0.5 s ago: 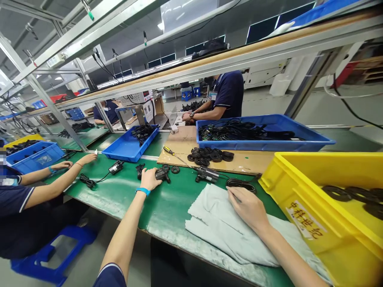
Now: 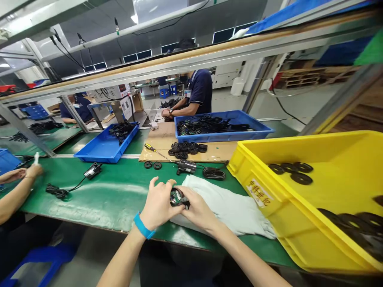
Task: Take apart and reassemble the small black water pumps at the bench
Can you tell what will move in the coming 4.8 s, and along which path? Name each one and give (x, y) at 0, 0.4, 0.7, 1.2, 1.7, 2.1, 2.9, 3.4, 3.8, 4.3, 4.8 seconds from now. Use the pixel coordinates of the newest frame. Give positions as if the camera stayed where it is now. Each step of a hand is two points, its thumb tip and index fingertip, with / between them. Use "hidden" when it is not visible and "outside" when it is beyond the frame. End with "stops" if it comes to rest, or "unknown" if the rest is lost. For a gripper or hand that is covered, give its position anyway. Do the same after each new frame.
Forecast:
black water pump with coiled cable: (178, 199) (203, 203) (200, 209) (217, 217) (217, 207) (215, 210) (216, 210) (225, 219) (218, 214) (211, 210) (210, 209)
left hand: (183, 206)/(179, 186) (192, 217)/(203, 236) (176, 195)/(185, 197) (224, 196)/(227, 199) (224, 208)/(227, 196) (230, 222)/(217, 199) (230, 224)/(225, 201) (234, 230)/(233, 208) (225, 225)/(224, 202) (218, 219)/(219, 210) (218, 219)/(218, 209)
right hand: (179, 206)/(172, 188) (197, 208)/(199, 190) (201, 215)/(199, 197) (208, 211)/(209, 201) (230, 209)/(226, 197) (230, 206)/(226, 207) (235, 206)/(234, 213) (237, 224)/(251, 237) (238, 222)/(236, 230) (230, 214)/(227, 220) (237, 214)/(228, 215)

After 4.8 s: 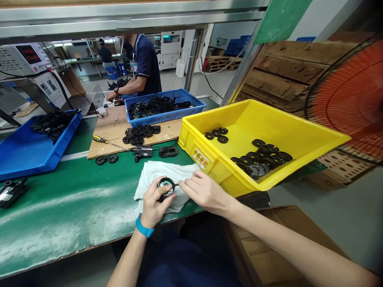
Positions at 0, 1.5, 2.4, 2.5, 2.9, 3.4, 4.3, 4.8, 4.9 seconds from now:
black water pump with coiled cable: (166, 189) (170, 189) (163, 176) (165, 176) (165, 177) stops
round black slotted pump cap: (113, 159) (113, 159) (113, 159) (113, 159) (113, 159) (113, 159) (115, 170) (117, 178) (115, 184)
left hand: (173, 194)/(172, 186) (179, 195)/(167, 178) (173, 179)/(158, 159) (173, 180)/(158, 160) (174, 181)/(159, 160) (175, 184)/(161, 160) (123, 160)/(121, 154) (121, 181)/(116, 174) (120, 186)/(112, 173)
right hand: (185, 186)/(180, 188) (184, 180)/(184, 181) (173, 164)/(178, 166) (174, 165)/(178, 167) (175, 167)/(180, 169) (176, 167)/(183, 170) (174, 166)/(183, 171) unknown

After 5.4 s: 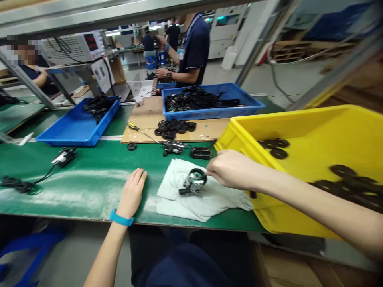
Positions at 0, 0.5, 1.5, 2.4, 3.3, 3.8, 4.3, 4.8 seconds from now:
round black slotted pump cap: hidden hidden (176, 181) (198, 175) (200, 176) stops
left hand: (141, 184)/(148, 172) (146, 202)/(163, 193) (177, 187)/(172, 169) (201, 182)/(201, 167) (206, 184)/(200, 170) (203, 181)/(202, 168) (204, 178)/(203, 167) (203, 178)/(202, 167)

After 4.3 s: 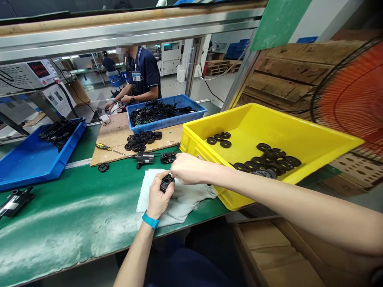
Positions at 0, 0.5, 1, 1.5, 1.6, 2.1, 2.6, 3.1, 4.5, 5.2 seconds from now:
black water pump with coiled cable: (166, 184) (167, 185) (168, 188) (169, 187) (170, 186) (168, 186) (169, 186) (171, 189) (167, 197) (169, 196)
round black slotted pump cap: (168, 182) (169, 182) (168, 181) (169, 179) (169, 180) (168, 182) (168, 183) (171, 185) (167, 194) (168, 192)
left hand: (172, 182)/(169, 173) (172, 182)/(169, 172) (163, 177)/(171, 171) (166, 176)/(168, 169) (166, 177)/(168, 169) (161, 172)/(160, 163) (161, 174)/(157, 165) (164, 172)/(163, 169) (161, 185)/(158, 181) (165, 189)/(165, 189)
right hand: (179, 174)/(180, 176) (179, 174)/(180, 176) (174, 172)/(178, 175) (179, 185)/(175, 176) (174, 182)/(170, 173) (169, 180)/(165, 170) (168, 181)/(165, 172) (170, 181)/(165, 171) (164, 193)/(163, 178) (166, 194)/(163, 179)

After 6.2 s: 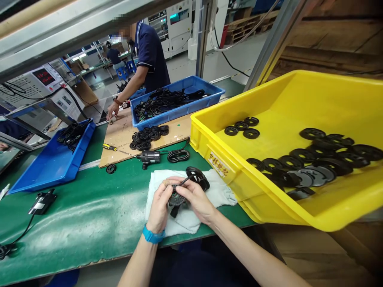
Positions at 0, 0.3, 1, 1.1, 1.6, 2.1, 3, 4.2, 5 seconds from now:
black water pump with coiled cable: (177, 199) (179, 193) (174, 194) (173, 195) (175, 197) (172, 206) (173, 202) (169, 199) (174, 194)
round black slotted pump cap: (177, 191) (180, 185) (174, 188) (172, 191) (174, 194) (170, 204) (171, 197) (170, 193) (174, 190)
left hand: (173, 184)/(179, 183) (174, 179)/(180, 174) (169, 185)/(174, 179) (169, 185)/(174, 178) (173, 181)/(174, 180) (174, 185)/(174, 183) (167, 185)/(172, 181) (177, 199)/(168, 179) (183, 199)/(170, 180)
right hand: (176, 186)/(171, 178) (177, 179)/(173, 171) (170, 190)/(165, 177) (170, 189)/(165, 175) (173, 183)/(166, 176) (168, 195)/(162, 184) (170, 189)/(164, 179) (169, 186)/(163, 178) (173, 185)/(167, 179)

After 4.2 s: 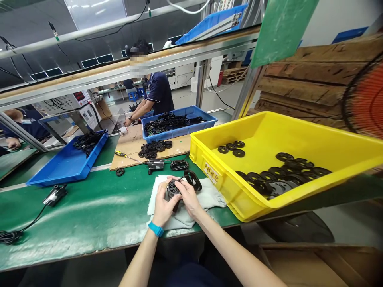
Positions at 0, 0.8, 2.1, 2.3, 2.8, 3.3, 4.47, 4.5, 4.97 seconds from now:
black water pump with coiled cable: (173, 193) (177, 191) (180, 186) (179, 186) (178, 187) (180, 187) (158, 174) stops
round black slotted pump cap: (174, 188) (177, 187) (185, 191) (184, 191) (181, 184) (183, 186) hidden hidden hidden
left hand: (180, 194)/(173, 178) (184, 196)/(174, 180) (182, 185)/(178, 182) (182, 185)/(176, 182) (176, 181)/(174, 179) (184, 190)/(180, 175) (166, 178)/(155, 170) (166, 177)/(155, 170) (79, 192)/(67, 188)
right hand: (175, 180)/(169, 177) (177, 181)/(172, 179) (185, 181)/(181, 177) (183, 181)/(182, 176) (182, 183)/(178, 177) (187, 186)/(179, 180) (178, 182)/(177, 178) (178, 183)/(177, 178) (179, 188)/(176, 181)

